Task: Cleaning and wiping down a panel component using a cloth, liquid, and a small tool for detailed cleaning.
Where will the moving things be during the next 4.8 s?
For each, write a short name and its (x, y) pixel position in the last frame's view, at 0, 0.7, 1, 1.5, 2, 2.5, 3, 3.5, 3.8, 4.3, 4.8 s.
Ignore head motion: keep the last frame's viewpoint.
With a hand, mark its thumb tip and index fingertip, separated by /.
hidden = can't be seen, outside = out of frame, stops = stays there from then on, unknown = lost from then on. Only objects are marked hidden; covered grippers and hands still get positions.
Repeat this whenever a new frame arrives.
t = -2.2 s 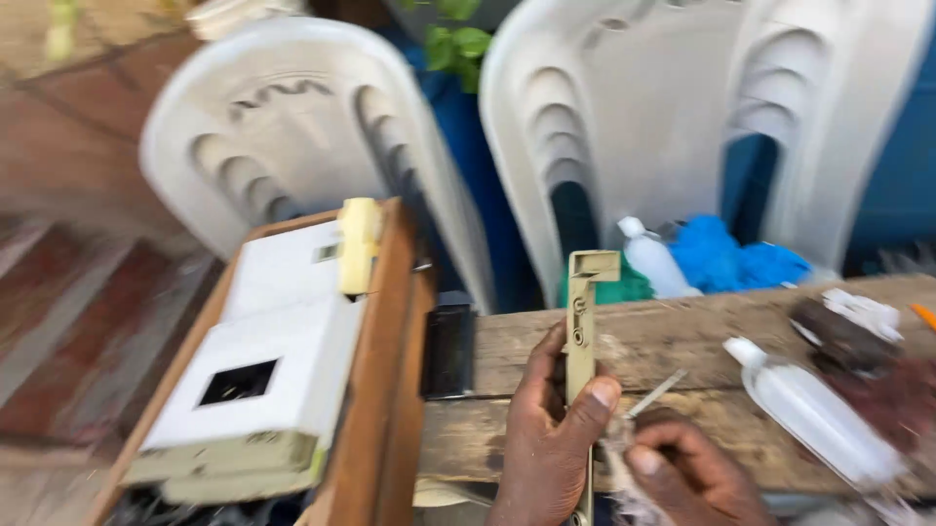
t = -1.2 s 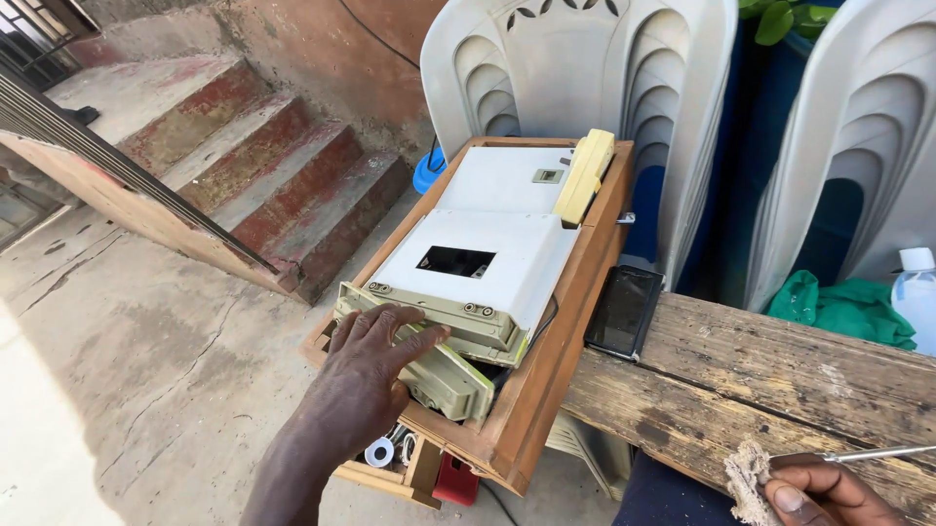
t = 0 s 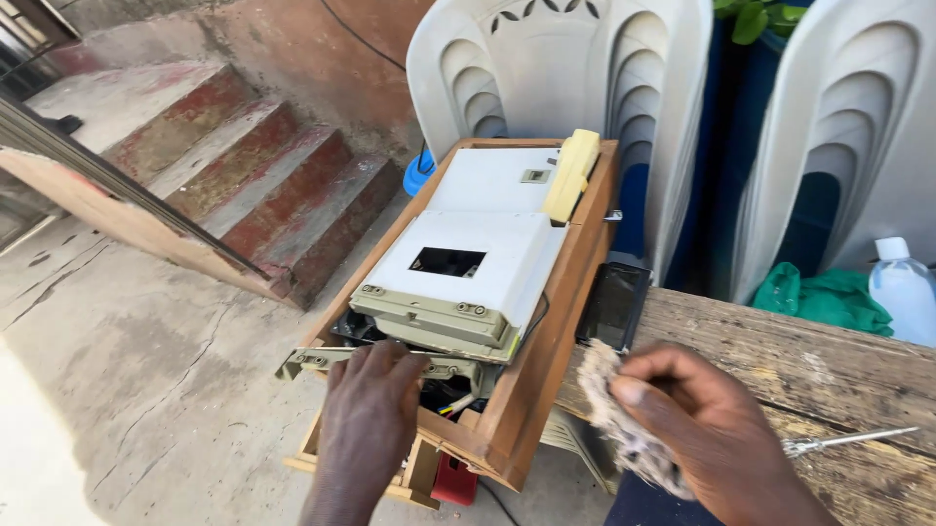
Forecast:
long beige-green plastic panel: (383, 362) (371, 367) (375, 356) (387, 358) (379, 369) (356, 370) (391, 373) (386, 383) (381, 385) (399, 385) (383, 370)
small dirty beige rag: (626, 418) (451, 405) (440, 405) (443, 409) (468, 411) (476, 434) (490, 415) (490, 412) (483, 422) (480, 400) (474, 399)
left hand: (411, 383)/(426, 362) (289, 367)/(285, 341) (292, 360)/(281, 346) (293, 353)/(310, 342) (288, 328)/(299, 322) (266, 318)/(250, 310) (305, 326)/(316, 309) (281, 336)/(305, 324) (303, 311)/(306, 303) (306, 310)/(305, 321) (290, 304)/(308, 336)
right hand: (624, 389)/(618, 393) (450, 412)/(439, 377) (445, 421)/(429, 388) (448, 418)/(434, 388) (471, 411)/(453, 382) (457, 449)/(452, 401) (472, 418)/(468, 389) (467, 440)/(465, 372) (455, 426)/(464, 404) (464, 423)/(461, 390) (462, 400)/(469, 391)

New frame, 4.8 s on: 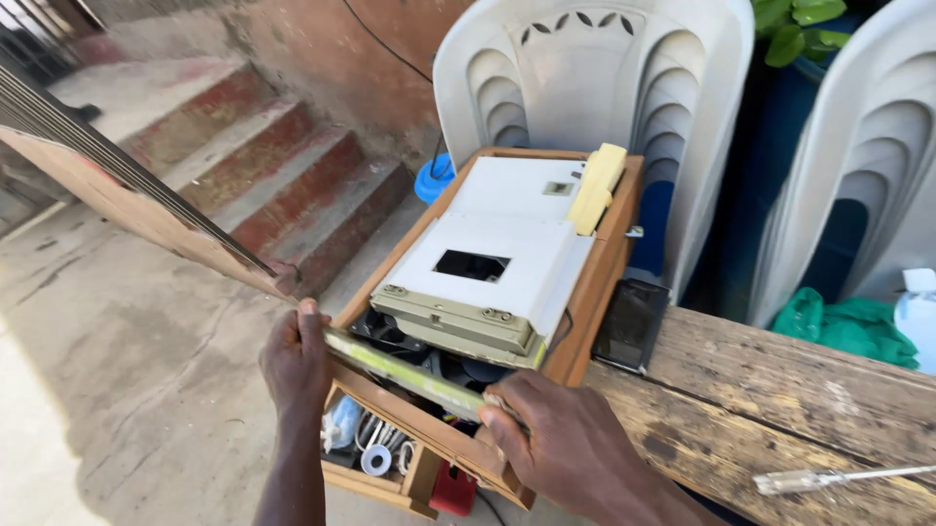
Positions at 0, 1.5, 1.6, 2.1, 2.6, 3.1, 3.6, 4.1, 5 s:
long beige-green plastic panel: (404, 374) (393, 371) (378, 359) (720, 435) (779, 438) (798, 437) (783, 436) (781, 433) (807, 414)
small dirty beige rag: (497, 409) (527, 407) (560, 425) (808, 479) (795, 468) (808, 479) (821, 491) (786, 468) (807, 508)
clear-handled screwdriver: (839, 478) (839, 478) (839, 478) (839, 478) (839, 478) (839, 478) (839, 478) (839, 478) (918, 446)
left hand: (311, 302)/(326, 335) (296, 302)/(285, 308) (255, 302)/(245, 309) (644, 418)/(647, 400) (743, 475)/(705, 415) (728, 473)/(711, 440) (736, 463)/(709, 420) (737, 463)/(705, 414) (765, 459)/(760, 450)
right hand: (487, 411)/(491, 401) (517, 411)/(506, 382) (557, 407)/(537, 391) (816, 435)/(811, 410) (789, 448)/(782, 431) (760, 467)/(766, 456) (815, 467)/(797, 451) (797, 448)/(789, 446) (885, 496)/(856, 452)

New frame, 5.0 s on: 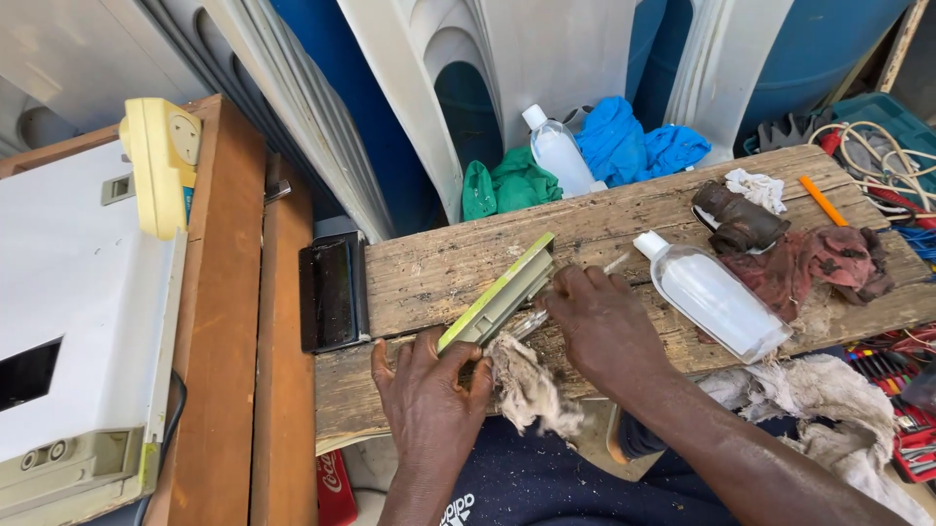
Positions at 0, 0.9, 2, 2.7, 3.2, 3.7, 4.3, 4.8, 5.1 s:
small dirty beige rag: (528, 386) (519, 385) (518, 390) (503, 378) (501, 384) (512, 381) (498, 376) (493, 372) (508, 360)
clear-handled screwdriver: (547, 314) (618, 364) (642, 329) (607, 373) (601, 374) (639, 361) (581, 382) (586, 408) (621, 357)
left hand: (485, 365)/(479, 359) (476, 360)/(468, 361) (485, 356)/(457, 310) (488, 357)/(457, 312) (492, 357)/(458, 311) (489, 357)/(457, 310) (489, 351)/(459, 310) (483, 348)/(458, 306) (477, 332)/(451, 305)
right hand: (577, 323)/(549, 300) (544, 366)/(530, 352) (540, 351)/(517, 344) (519, 373)/(503, 352) (513, 375)/(497, 353) (536, 366)/(518, 351) (515, 374)/(501, 352) (503, 392)/(496, 359) (526, 341)/(514, 318)

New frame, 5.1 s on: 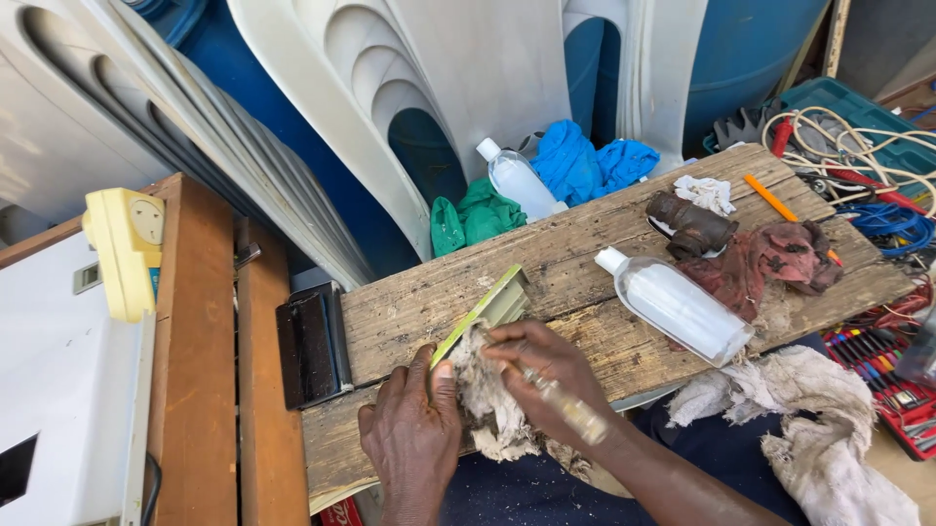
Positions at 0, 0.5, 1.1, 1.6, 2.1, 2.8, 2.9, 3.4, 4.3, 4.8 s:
long beige-green plastic panel: (481, 321) (481, 322) (485, 319) (480, 324) (462, 350) (460, 348) (449, 344) (463, 332) (465, 329) (452, 338)
small dirty beige rag: (491, 392) (494, 379) (489, 379) (487, 366) (480, 334) (435, 421) (458, 354) (448, 397) (459, 359) (484, 335)
clear-handled screwdriver: (556, 396) (603, 347) (564, 402) (557, 410) (551, 397) (479, 513) (523, 436) (483, 511) (510, 442) (632, 318)
left hand: (453, 369)/(429, 343) (456, 366)/(434, 356) (454, 369)/(436, 353) (442, 374)/(437, 347) (398, 383)/(423, 362) (357, 395)/(411, 374) (362, 395)/(419, 374) (381, 373)/(416, 380) (402, 370)/(416, 409) (426, 364)/(418, 371)
right hand: (504, 372)/(489, 351) (542, 340)/(528, 325) (508, 388)/(492, 368) (508, 374)/(503, 352) (510, 373)/(496, 343) (437, 467)/(416, 448) (486, 407)/(472, 381) (442, 465)/(431, 452) (504, 400)/(456, 395) (571, 310)/(551, 306)

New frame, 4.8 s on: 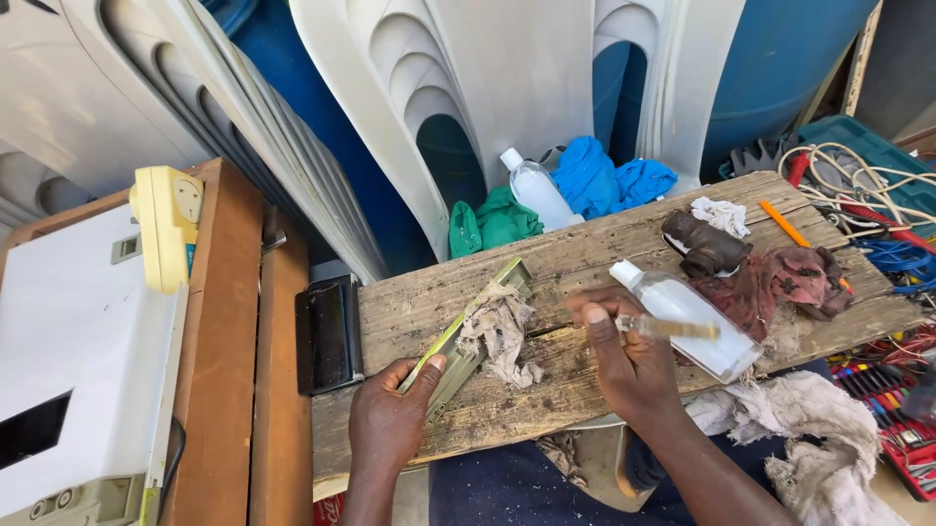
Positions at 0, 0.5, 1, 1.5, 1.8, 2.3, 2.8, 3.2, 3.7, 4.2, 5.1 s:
long beige-green plastic panel: (465, 336) (480, 324) (486, 315) (479, 331) (479, 333) (484, 330) (446, 344) (461, 352) (457, 346) (474, 358) (485, 368)
small dirty beige rag: (499, 333) (485, 359) (471, 383) (494, 363) (508, 351) (524, 318) (545, 275) (534, 270) (535, 317) (549, 323) (534, 355)
clear-handled screwdriver: (643, 326) (417, 397) (463, 368) (454, 313) (477, 293) (467, 316) (592, 218) (575, 210) (536, 221) (582, 239) (565, 264)
left hand: (440, 358)/(429, 366) (413, 365)/(418, 388) (423, 366)/(446, 393) (432, 375)/(440, 359) (423, 377)/(440, 359) (429, 363)/(439, 359) (412, 378)/(433, 369) (418, 396)/(438, 389) (403, 403)/(401, 386) (421, 417)/(416, 405) (457, 407)/(432, 359)
right hand: (585, 314)/(565, 311) (440, 396)/(446, 383) (488, 375)/(482, 352) (465, 323)/(475, 320) (503, 302)/(487, 290) (483, 337)/(485, 320) (563, 254)/(561, 247) (543, 255)/(542, 246) (519, 276)/(544, 310) (558, 292)/(576, 303) (543, 297)/(504, 302)

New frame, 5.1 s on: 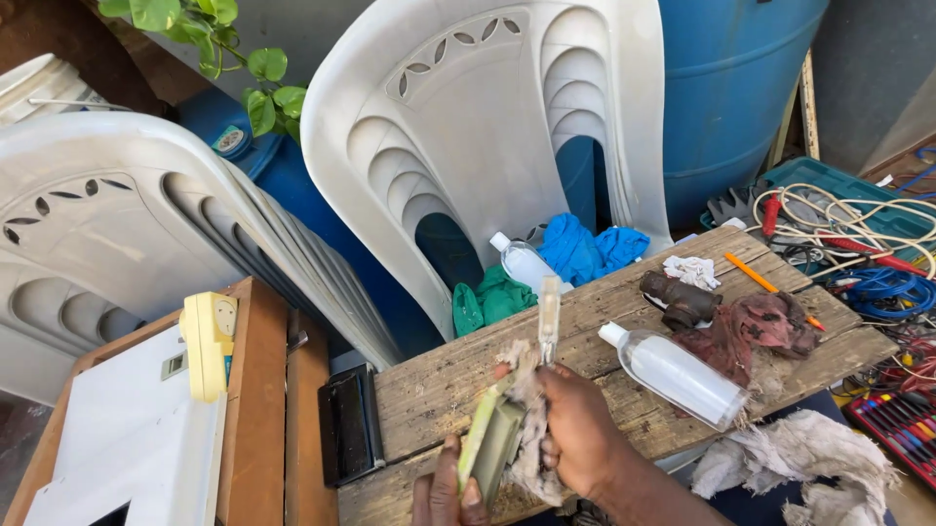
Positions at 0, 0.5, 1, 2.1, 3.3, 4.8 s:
long beige-green plastic panel: (491, 438) (483, 457) (448, 482) (431, 464) (408, 482) (428, 496)
small dirty beige rag: (528, 421) (512, 392) (514, 407) (516, 502) outside (606, 519)
clear-handled screwdriver: (548, 333) (547, 338) (557, 350) outside hidden (635, 432)
left hand: (471, 480)/(443, 436) (464, 475)/(444, 428) (420, 483)/(495, 438) (378, 463)/(427, 403) (336, 477)/(402, 402) (398, 444)/(431, 404)
right hand: (533, 366)/(500, 374) (501, 396)/(484, 373) (503, 390)/(479, 383) outside (523, 524)/(530, 522) (598, 517)/(589, 483)

